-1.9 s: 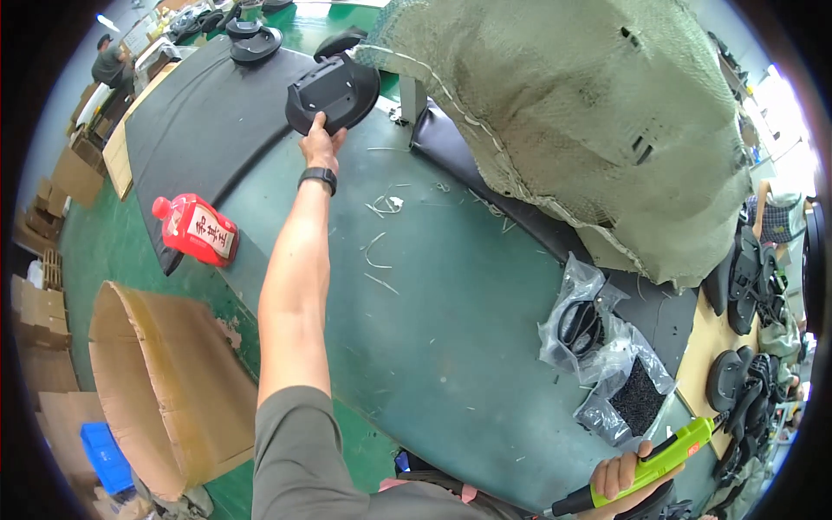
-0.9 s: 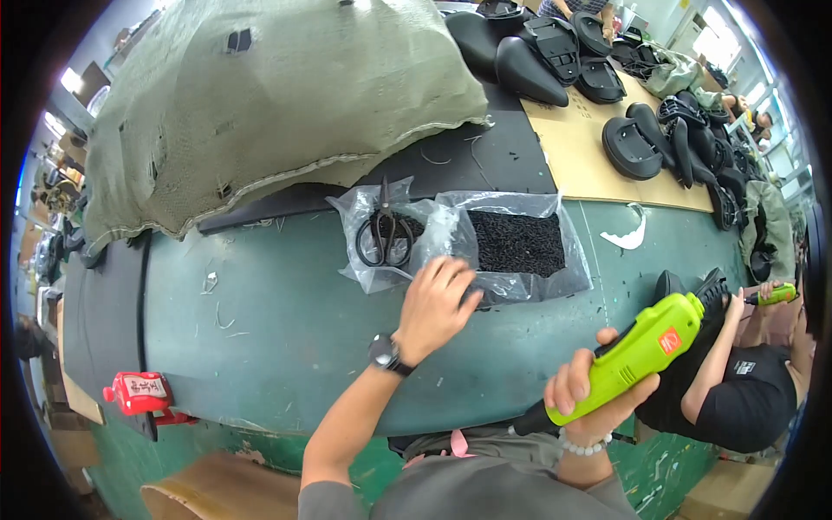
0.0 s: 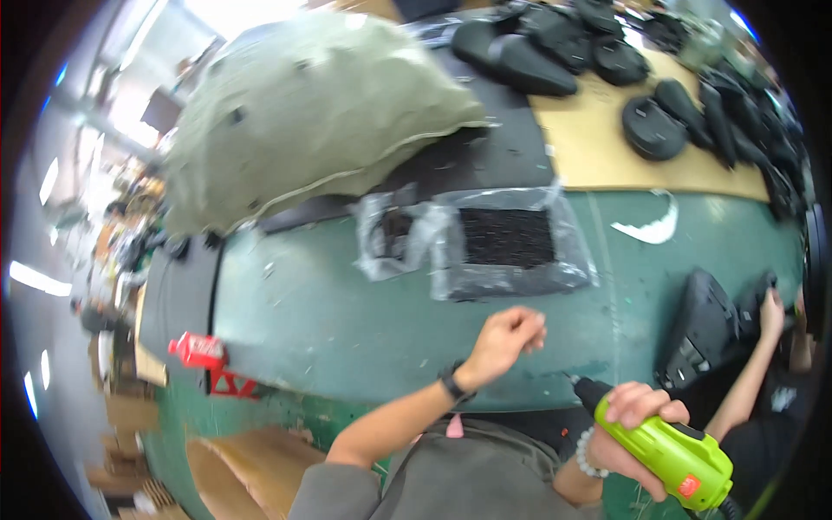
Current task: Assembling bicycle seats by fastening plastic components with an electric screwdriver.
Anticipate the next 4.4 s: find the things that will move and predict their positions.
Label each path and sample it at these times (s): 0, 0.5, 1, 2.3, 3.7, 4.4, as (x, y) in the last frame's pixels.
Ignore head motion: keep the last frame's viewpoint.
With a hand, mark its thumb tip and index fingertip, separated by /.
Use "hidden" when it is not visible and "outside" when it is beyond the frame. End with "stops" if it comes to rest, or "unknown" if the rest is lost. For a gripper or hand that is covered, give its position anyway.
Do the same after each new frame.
green electric screwdriver: (657, 445) (682, 425) (714, 404) (640, 378) (640, 397) (607, 403)
black bicycle seat: (653, 127) (653, 127) (654, 127) (504, 343) stops
left hand: (538, 314)/(538, 326) (556, 346)/(573, 358) (634, 127)/(623, 151) (475, 233)/(469, 230) (508, 266)/(497, 244) (527, 366)/(527, 358)
right hand: (648, 508)/(669, 403) (673, 477)/(690, 384) (714, 432)/(706, 372) (634, 456)/(629, 326) (632, 474)/(621, 347) (584, 472)/(581, 359)

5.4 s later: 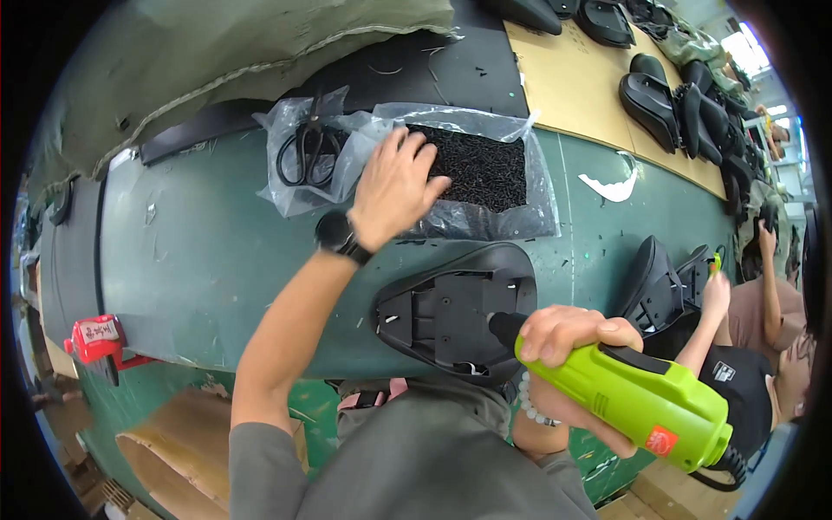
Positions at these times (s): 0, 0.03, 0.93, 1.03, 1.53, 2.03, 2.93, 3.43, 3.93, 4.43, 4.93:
green electric screwdriver: (621, 390) (613, 388) (569, 393) (571, 395) (573, 382) (549, 362) (551, 370) (555, 408) (547, 413) (523, 425) (609, 443)
black bicycle seat: (458, 312) (458, 312) (458, 312) (458, 312) (457, 314) (461, 314) (456, 309) (455, 313) (457, 315) (460, 314) (415, 316)
left hand: (444, 179)/(433, 149) (440, 173)/(429, 149) (443, 329)/(425, 322) (445, 329)/(428, 325) (445, 331)/(421, 320) (448, 325)/(427, 317) (451, 329)/(437, 320) (450, 341)/(445, 323) (445, 379)/(458, 307) (447, 376)/(460, 304) (395, 311)/(388, 253)
right hand: (618, 448)/(612, 328) (604, 438)/(601, 326) (580, 485)/(539, 316) (583, 491)/(540, 321) (573, 479)/(540, 304) (542, 408)/(514, 295) (570, 486)/(509, 311) (564, 499)/(523, 342) (562, 494)/(510, 351) (504, 484)/(472, 360) (680, 462)/(594, 430)

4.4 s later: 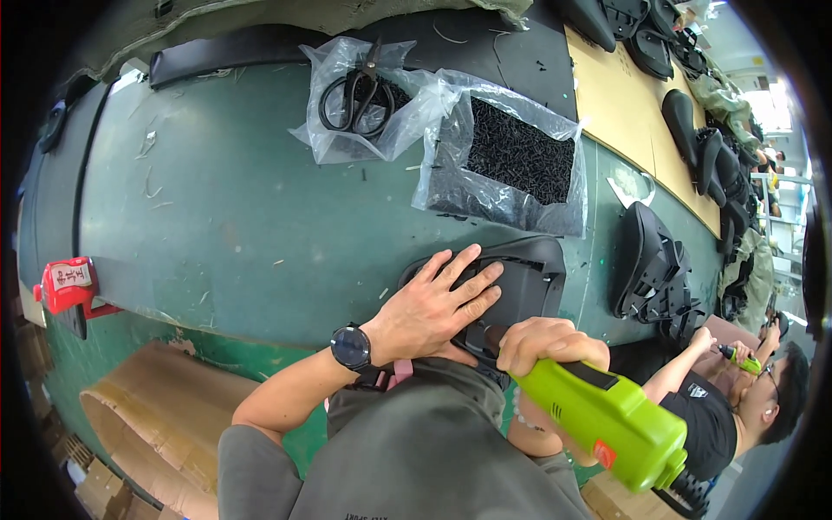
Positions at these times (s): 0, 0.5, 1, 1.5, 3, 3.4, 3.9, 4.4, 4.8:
green electric screwdriver: (595, 413) (671, 426) (608, 329) (623, 342) (655, 439) (661, 428) (661, 416) (626, 328) (629, 185)
black bicycle seat: (494, 299) (457, 293) (60, 169) hidden hidden hidden hidden hidden hidden
black bicycle seat: (645, 260) (645, 260) (645, 260) (645, 260) (645, 260) (645, 260) (637, 243) (92, 173) (77, 137)
left hand: (467, 361)/(494, 289) (433, 288)/(429, 224) (69, 169)/(75, 175) (419, 181)/(415, 154) (560, 348)/(572, 340) (607, 323)/(607, 290) (586, 255)/(573, 231) (94, 193)/(83, 206) (87, 136)/(81, 166)
right hand: (565, 472)/(554, 350) (709, 445)/(680, 410) (675, 361)/(576, 296) (658, 390)/(588, 306) (639, 429)/(663, 399) (649, 438)/(663, 394) (664, 438)/(668, 396) (679, 363)/(619, 289) (677, 268)/(553, 175)

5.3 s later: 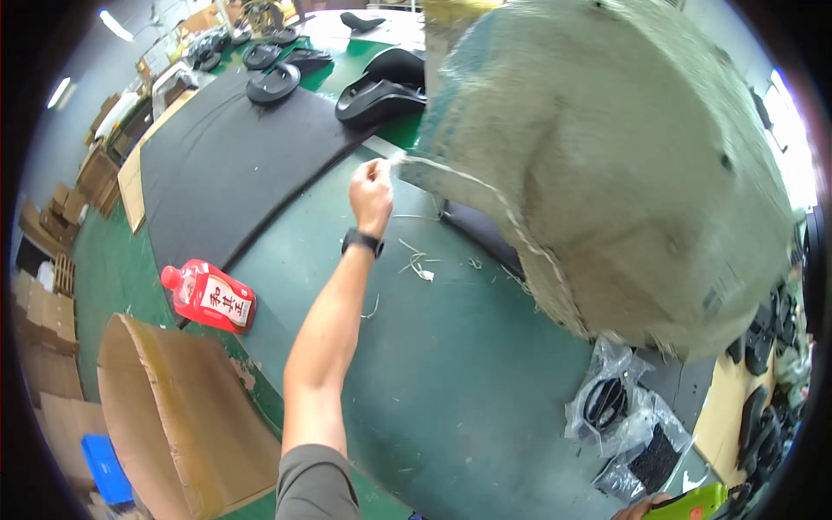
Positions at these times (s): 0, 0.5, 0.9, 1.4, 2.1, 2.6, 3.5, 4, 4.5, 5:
green electric screwdriver: (686, 504) hidden hidden hidden (667, 503) outside outside hidden hidden hidden
black bicycle seat: outside outside outside (622, 452) hidden hidden hidden hidden hidden hidden
black bicycle seat: (741, 319) (741, 319) (741, 319) (741, 319) (741, 319) (741, 319) (735, 323) outside outside outside
left hand: (399, 166)/(396, 167) outside/(649, 519) outside (562, 485)/(557, 443) (344, 180)/(327, 178) (378, 247)/(376, 247) (740, 314)/(724, 297) outside (636, 519)/(647, 507) (661, 447)/(662, 442)

